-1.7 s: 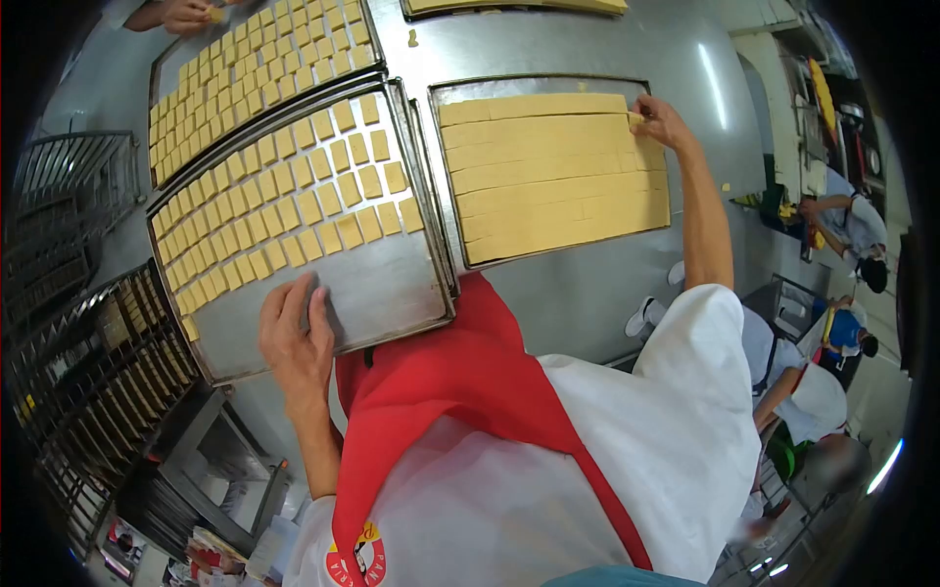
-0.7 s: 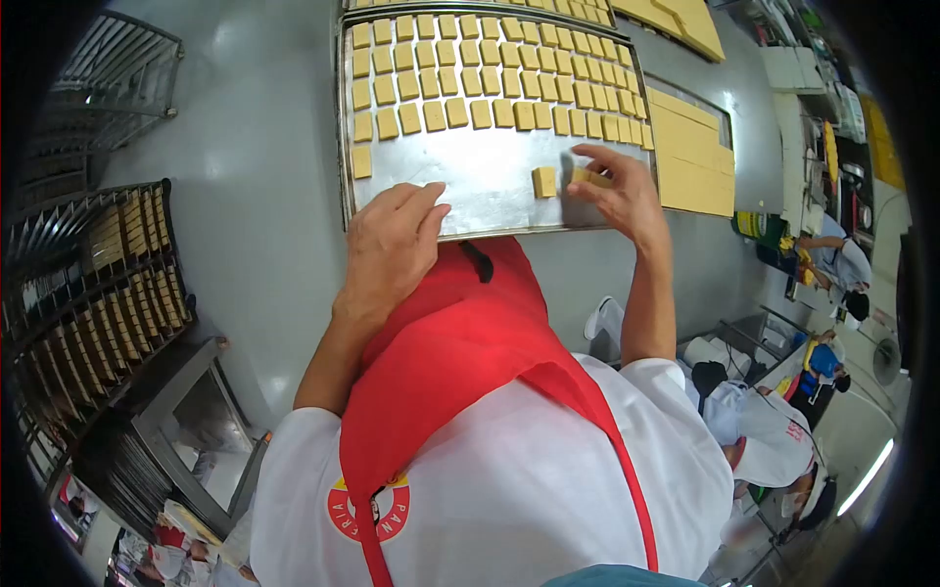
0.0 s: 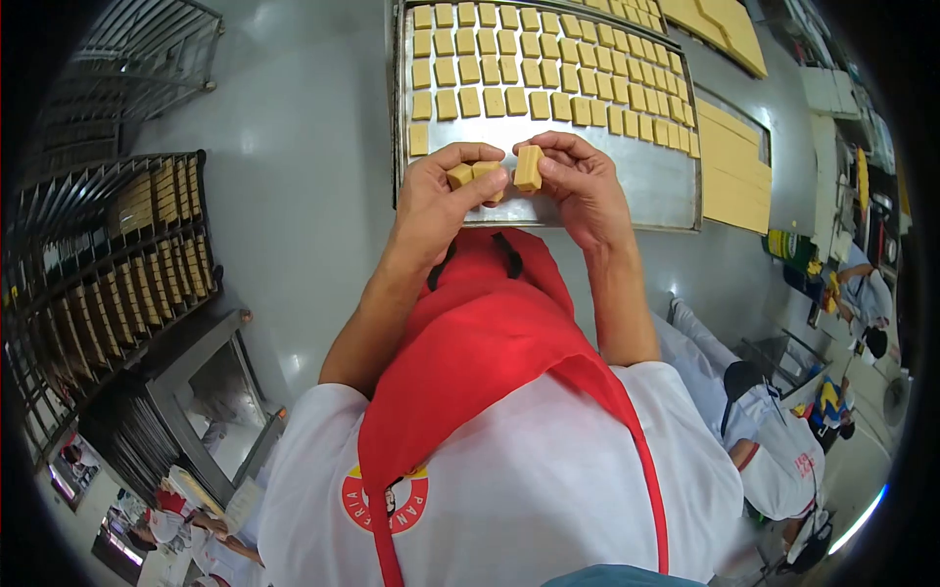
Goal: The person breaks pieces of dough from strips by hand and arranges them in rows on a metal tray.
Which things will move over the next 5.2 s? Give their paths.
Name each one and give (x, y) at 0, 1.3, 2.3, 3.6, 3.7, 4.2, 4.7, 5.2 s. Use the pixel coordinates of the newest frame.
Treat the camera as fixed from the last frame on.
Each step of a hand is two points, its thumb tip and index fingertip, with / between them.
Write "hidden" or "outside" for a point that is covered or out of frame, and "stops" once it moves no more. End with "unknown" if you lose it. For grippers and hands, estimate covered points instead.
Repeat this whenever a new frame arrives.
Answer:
yellow dough piece: (485, 173) (441, 137) stops
yellow dough piece: (527, 167) (464, 136) stops
yellow dough piece: (460, 176) (421, 152) (464, 158) (488, 135) stops
yellow dough piece: hidden hidden (500, 157) (509, 135) stops
yellow dough piece: hidden hidden hidden hidden hidden (531, 173) (546, 153) (549, 147)
yellow dough piece: hidden hidden hidden hidden hidden (535, 171) (544, 144) (558, 148)
left hand: (502, 180)/(499, 158) (438, 163)/(443, 150) (485, 153)/(481, 144) (489, 159)/(487, 145) (489, 161)/(488, 142) (545, 184)/(546, 131) (545, 175)/(530, 147) (546, 166)/(544, 144)
right hand: (538, 162)/(533, 142) (476, 158)/(468, 143) (500, 176)/(499, 146) (517, 154)/(516, 133) (517, 153)/(515, 137) (541, 162)/(531, 162) (558, 158)/(552, 146) (572, 152)/(569, 141)

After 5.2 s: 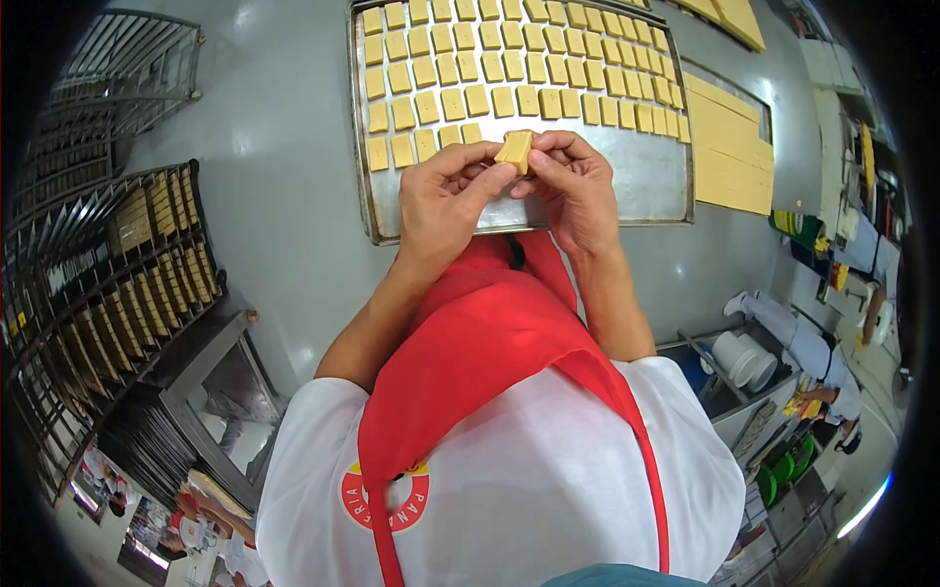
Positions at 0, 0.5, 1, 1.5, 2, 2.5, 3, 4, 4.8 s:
yellow dough piece: (510, 151) (491, 137) stops
yellow dough piece: hidden hidden hidden (564, 167) (559, 169) (546, 146) stops
yellow dough piece: hidden hidden hidden (571, 167) (574, 174) (574, 157) (571, 151) (567, 139) (567, 139)
left hand: (507, 173)/(505, 148) (494, 160)/(496, 144) (503, 162)/(501, 149) (536, 165)/(530, 150) (558, 173)/(551, 167) (543, 171)/(550, 159) (538, 179)/(535, 162) (483, 208)/(477, 191) (683, 202)/(686, 186)
right hand: (535, 155)/(534, 141) (542, 161)/(538, 137) (528, 165)/(530, 136) (562, 181)/(571, 151) (565, 184)/(570, 156) (576, 175)/(582, 147) (557, 138)/(560, 111) (558, 77)/(570, 29) (761, 122)/(759, 111)

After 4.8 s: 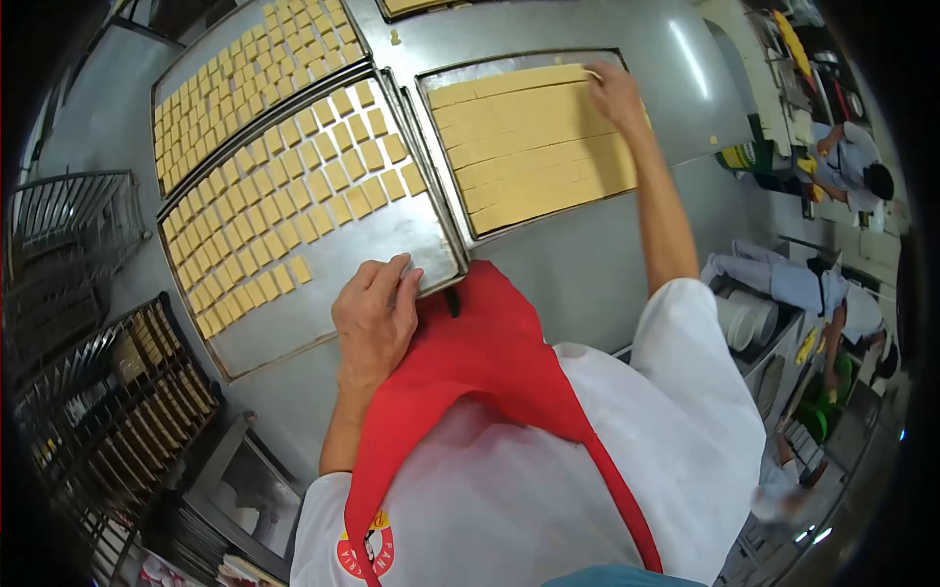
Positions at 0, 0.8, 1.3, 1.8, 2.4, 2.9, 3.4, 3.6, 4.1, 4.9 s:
yellow dough piece: hidden hidden hidden (377, 259) (368, 257) (316, 291) (312, 268) (309, 265) (303, 259) (303, 259)
yellow dough piece: hidden hidden hidden (379, 258) (373, 259) (323, 283) (330, 263) (323, 260) (319, 254) (319, 254)
yellow dough piece: hidden (626, 106) (538, 147) (305, 300) (294, 329) (295, 323) (295, 311) (295, 306) (295, 293) (316, 288)
yellow dough piece: hidden hidden hidden hidden hidden hidden hidden hidden (302, 293) (354, 259)
left hand: (410, 275)/(404, 258) (444, 244)/(434, 231) (471, 219)/(456, 195) (310, 293)/(311, 275) (313, 320)/(304, 312) (320, 313)/(303, 299) (321, 286)/(314, 281) (316, 280)/(311, 276) (316, 289)/(295, 252) (350, 284)/(336, 264)
right hand: (592, 77)/(587, 64) (623, 110)/(620, 100) (543, 157)/(530, 138) (372, 281)/(353, 257) (362, 269)/(362, 238) (318, 289)/(317, 271) (347, 278)/(332, 259) (336, 273)/(327, 262) (337, 279)/(330, 262) (358, 252)/(361, 244)

